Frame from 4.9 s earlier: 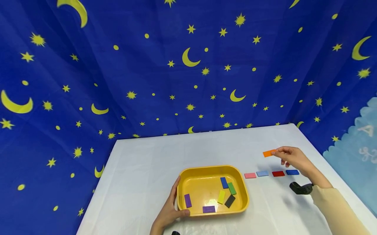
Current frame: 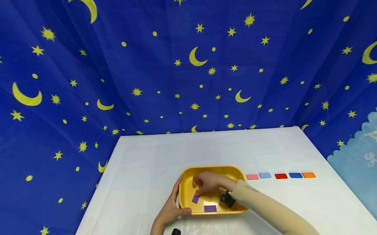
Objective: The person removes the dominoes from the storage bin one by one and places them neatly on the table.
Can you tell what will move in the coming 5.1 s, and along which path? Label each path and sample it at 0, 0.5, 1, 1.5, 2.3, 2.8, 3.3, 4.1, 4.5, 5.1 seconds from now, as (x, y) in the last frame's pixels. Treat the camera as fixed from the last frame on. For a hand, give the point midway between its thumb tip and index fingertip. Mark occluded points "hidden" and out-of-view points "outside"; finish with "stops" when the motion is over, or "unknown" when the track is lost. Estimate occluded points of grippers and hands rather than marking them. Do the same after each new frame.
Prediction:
purple domino: (196, 197) (197, 197) (198, 196) (198, 192) (221, 162) (246, 165) (255, 185) (256, 187) stops
right hand: (195, 192) (197, 194) (200, 196) (201, 191) (223, 162) (249, 165) (258, 184) (261, 189) stops

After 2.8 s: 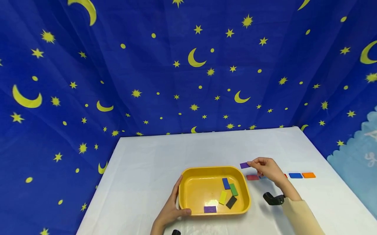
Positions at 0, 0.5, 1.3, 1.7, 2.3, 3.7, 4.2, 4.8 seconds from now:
purple domino: (245, 165) (254, 185) (256, 187) (256, 188) (257, 188) (260, 187) stops
purple domino: (210, 210) (210, 210) (210, 210) (210, 210) (210, 210) (210, 209) (210, 202) (210, 199)
right hand: (249, 165) (257, 185) (260, 190) (261, 190) (262, 190) (213, 202) (212, 196) (213, 198)

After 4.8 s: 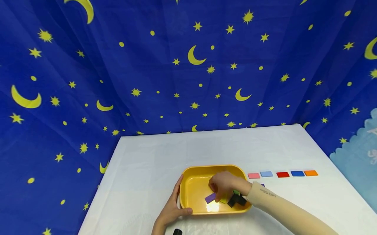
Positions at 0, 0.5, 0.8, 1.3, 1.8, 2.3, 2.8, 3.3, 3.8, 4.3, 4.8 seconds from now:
purple domino: (211, 198) (209, 197) (209, 197) (209, 195) (209, 195) (214, 181) (245, 165) (270, 182) (271, 185) stops
right hand: (214, 197) (211, 196) (211, 197) (212, 196) (212, 196) (216, 182) (247, 166) (272, 181) (275, 186) stops

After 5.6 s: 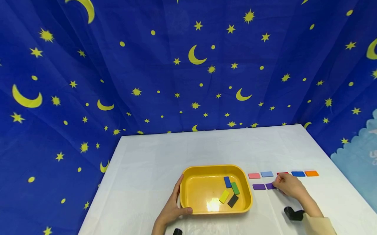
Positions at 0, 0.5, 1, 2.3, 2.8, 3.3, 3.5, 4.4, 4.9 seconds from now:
yellow domino: (224, 196) (224, 196) (224, 196) (211, 196) (208, 195) (204, 193) (204, 193) (201, 192) (200, 192)
right hand: (275, 185) (265, 179) (235, 175) (212, 191) (209, 195) (208, 195) (208, 195) (202, 196) (200, 195)

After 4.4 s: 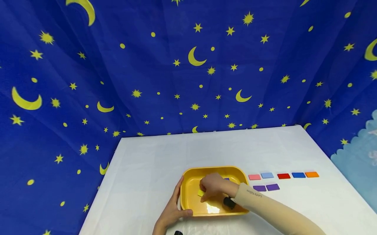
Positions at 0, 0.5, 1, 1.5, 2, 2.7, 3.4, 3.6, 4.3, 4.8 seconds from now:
yellow domino: (201, 193) (200, 194) (201, 193) hidden hidden (214, 182) (285, 179) (288, 184) stops
right hand: (202, 197) (201, 197) (201, 197) (204, 196) (205, 194) (216, 180) (288, 183) (291, 188) (293, 191) (265, 175)

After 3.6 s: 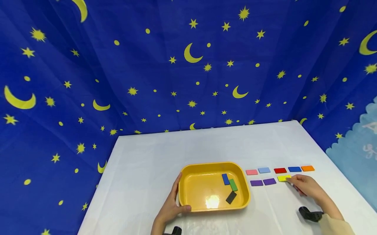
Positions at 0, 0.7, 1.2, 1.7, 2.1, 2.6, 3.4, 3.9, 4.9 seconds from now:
black domino: (231, 197) (231, 197) (231, 197) (231, 197) (230, 198) (221, 193) (211, 189) stops
right hand: (287, 182) (289, 186) (261, 170) (233, 186) (230, 193) (220, 189) (215, 187) stops

